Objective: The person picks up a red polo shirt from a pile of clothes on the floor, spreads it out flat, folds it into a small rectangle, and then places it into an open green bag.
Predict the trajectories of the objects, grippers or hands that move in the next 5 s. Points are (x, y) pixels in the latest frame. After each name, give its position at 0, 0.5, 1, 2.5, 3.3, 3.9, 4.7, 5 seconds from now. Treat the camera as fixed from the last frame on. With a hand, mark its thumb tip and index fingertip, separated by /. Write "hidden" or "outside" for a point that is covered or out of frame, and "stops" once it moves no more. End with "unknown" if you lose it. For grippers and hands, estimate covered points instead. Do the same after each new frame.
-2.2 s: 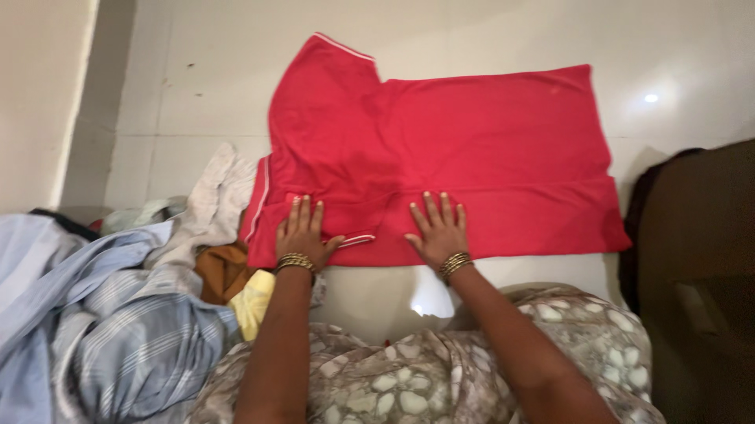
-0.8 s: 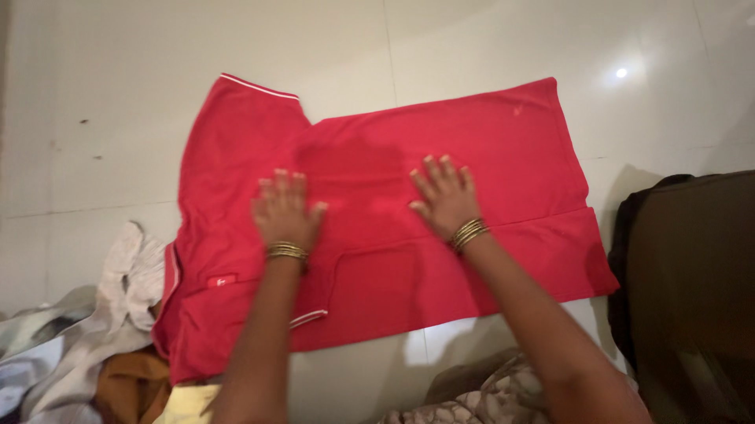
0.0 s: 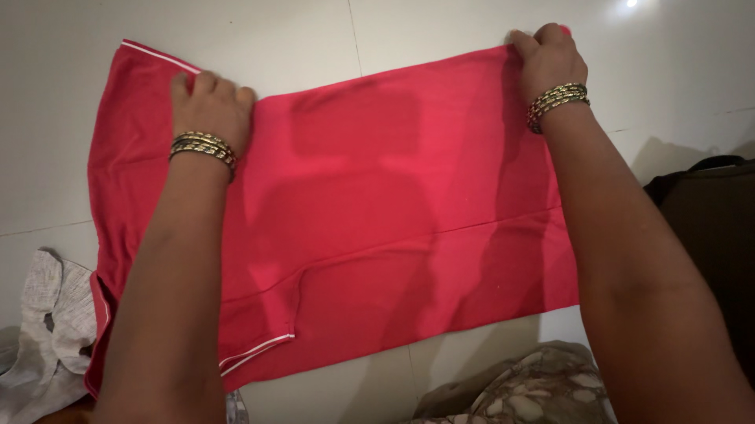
red polo shirt: (336, 212) (352, 264) (371, 287) (381, 283) (379, 271) (362, 274) (351, 286) (348, 286)
left hand: (237, 106)/(242, 96) (232, 193)/(231, 198) (280, 265)/(280, 257) (413, 218)/(387, 182) (410, 233)/(391, 195) (227, 216)/(221, 195) (136, 250)/(94, 254) (146, 265)/(124, 254)
right hand: (523, 50)/(515, 40) (558, 149)/(553, 152) (554, 206)/(542, 199) (477, 197)/(498, 158) (412, 237)/(415, 202) (411, 242)/(416, 203) (417, 237)/(421, 199) (420, 235)/(425, 197)

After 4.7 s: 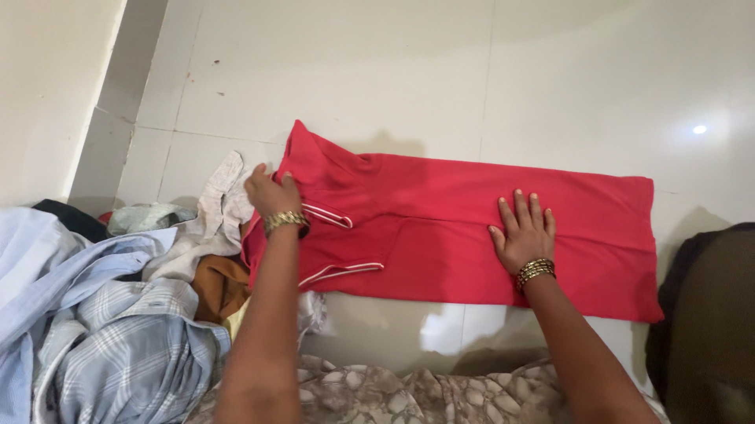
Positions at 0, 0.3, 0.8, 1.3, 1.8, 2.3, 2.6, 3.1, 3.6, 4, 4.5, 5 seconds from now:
left hand: (285, 173)/(261, 166) (290, 185)/(278, 173) (275, 175)/(266, 177) (302, 137)/(291, 145) (309, 147)/(297, 129) (330, 172)/(302, 148) (338, 188)/(320, 157) (344, 226)/(340, 204) (284, 194)/(290, 191) (304, 156)/(297, 159) (323, 166)/(313, 162) (313, 160)/(301, 150)
right hand: (491, 228)/(502, 199) (493, 228)/(505, 199) (486, 203)/(492, 196) (391, 157)/(393, 155) (381, 155)/(378, 145) (390, 174)/(411, 148) (367, 209)/(376, 178) (357, 215)/(356, 205) (371, 195)/(371, 189) (376, 171)/(384, 159) (370, 171)/(370, 166) (378, 165)/(382, 148)

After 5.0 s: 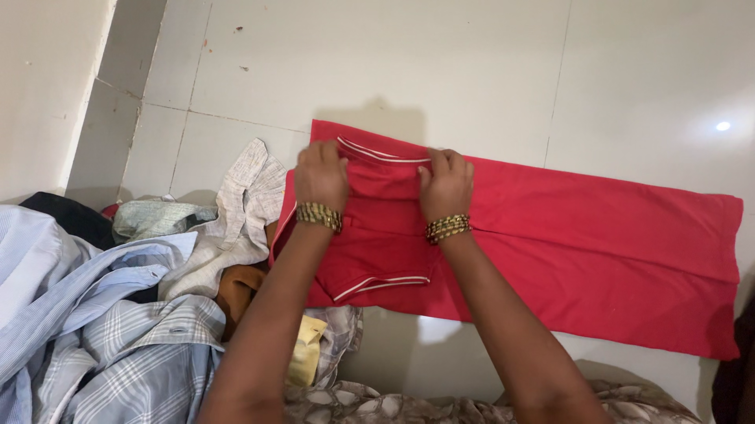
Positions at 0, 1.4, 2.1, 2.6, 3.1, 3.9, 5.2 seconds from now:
red polo shirt: (503, 243) (499, 241) (479, 241) (465, 228) (451, 217) (430, 226) (444, 232)
left hand: (346, 157)/(334, 145) (384, 195)/(372, 156) (403, 200)/(383, 169) (473, 278)/(464, 239) (470, 290)/(461, 250) (446, 254)/(441, 236) (500, 291)/(497, 282)
right hand: (422, 169)/(430, 150) (389, 205)/(402, 169) (600, 253)/(632, 233) (661, 242)/(690, 241) (647, 235)/(666, 236) (521, 238)/(529, 222) (603, 275)/(610, 268)

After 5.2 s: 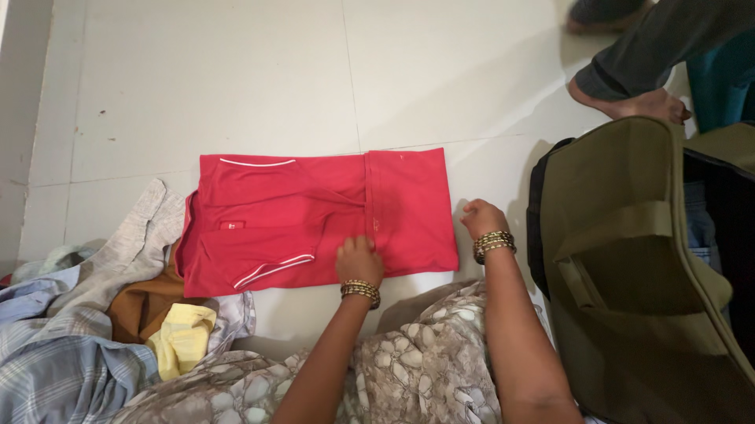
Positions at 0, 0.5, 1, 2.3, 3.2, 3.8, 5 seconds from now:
red polo shirt: (321, 221) (313, 223) (318, 222) (310, 223) (342, 210) (315, 217) (333, 227)
left hand: (375, 254)/(371, 247) (408, 246)/(398, 236) (407, 218)/(398, 190) (378, 226)/(366, 197) (342, 259)/(336, 241) (328, 239)/(316, 228) (366, 258)/(357, 229)
right hand: (462, 220)/(466, 213) (433, 246)/(437, 235) (392, 210)/(394, 192) (427, 205)/(448, 188) (449, 191)/(454, 181) (378, 236)/(388, 211) (355, 252)/(356, 223)

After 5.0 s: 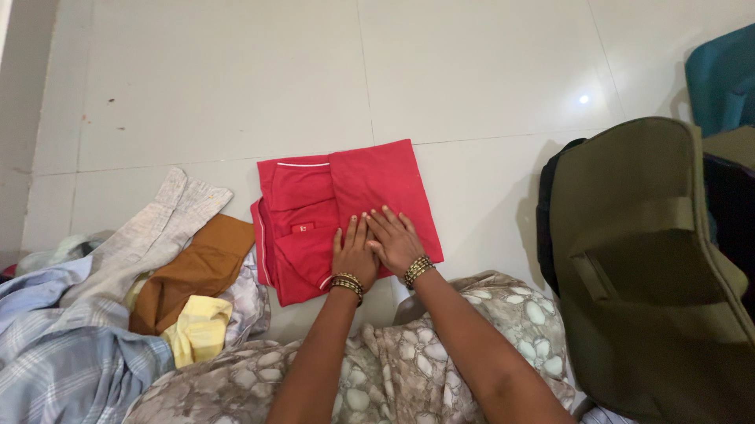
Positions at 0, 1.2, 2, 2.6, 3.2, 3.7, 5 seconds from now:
left hand: (376, 249)/(368, 221) (379, 220)/(364, 194) (372, 204)/(365, 170) (377, 194)/(370, 166) (360, 202)/(337, 179) (375, 245)/(367, 216) (365, 268)/(353, 238)
right hand: (368, 242)/(369, 215) (387, 204)/(397, 180) (368, 189)/(375, 167) (379, 192)/(372, 172) (416, 192)/(432, 173) (371, 236)/(376, 212) (421, 216)/(422, 217)

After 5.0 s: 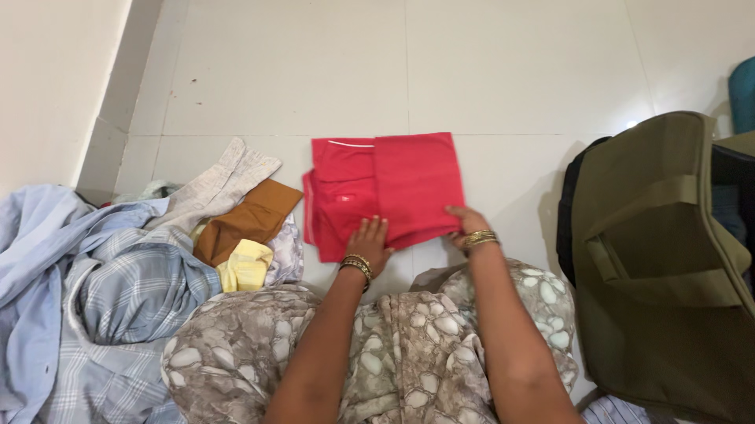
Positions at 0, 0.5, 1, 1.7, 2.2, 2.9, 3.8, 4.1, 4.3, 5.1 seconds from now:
red polo shirt: (385, 194) (401, 206) (383, 206) (397, 201) (408, 212) (408, 219) (400, 232) stops
left hand: (393, 247)/(384, 221) (365, 225)/(350, 212) (364, 237)/(356, 230) (375, 249)/(369, 215) (374, 229)/(360, 213) (357, 234)/(349, 234) (352, 224)/(338, 229) (350, 227)/(338, 229) (347, 215)/(326, 205) (393, 214)/(371, 191)
right hand: (447, 206)/(448, 208) (428, 205)/(434, 185) (379, 272)/(374, 235) (405, 256)/(394, 229) (459, 221)/(460, 214) (457, 216)/(463, 214) (456, 204)/(458, 212) (456, 208)/(465, 203) (461, 204)/(472, 194) (422, 204)/(438, 183)

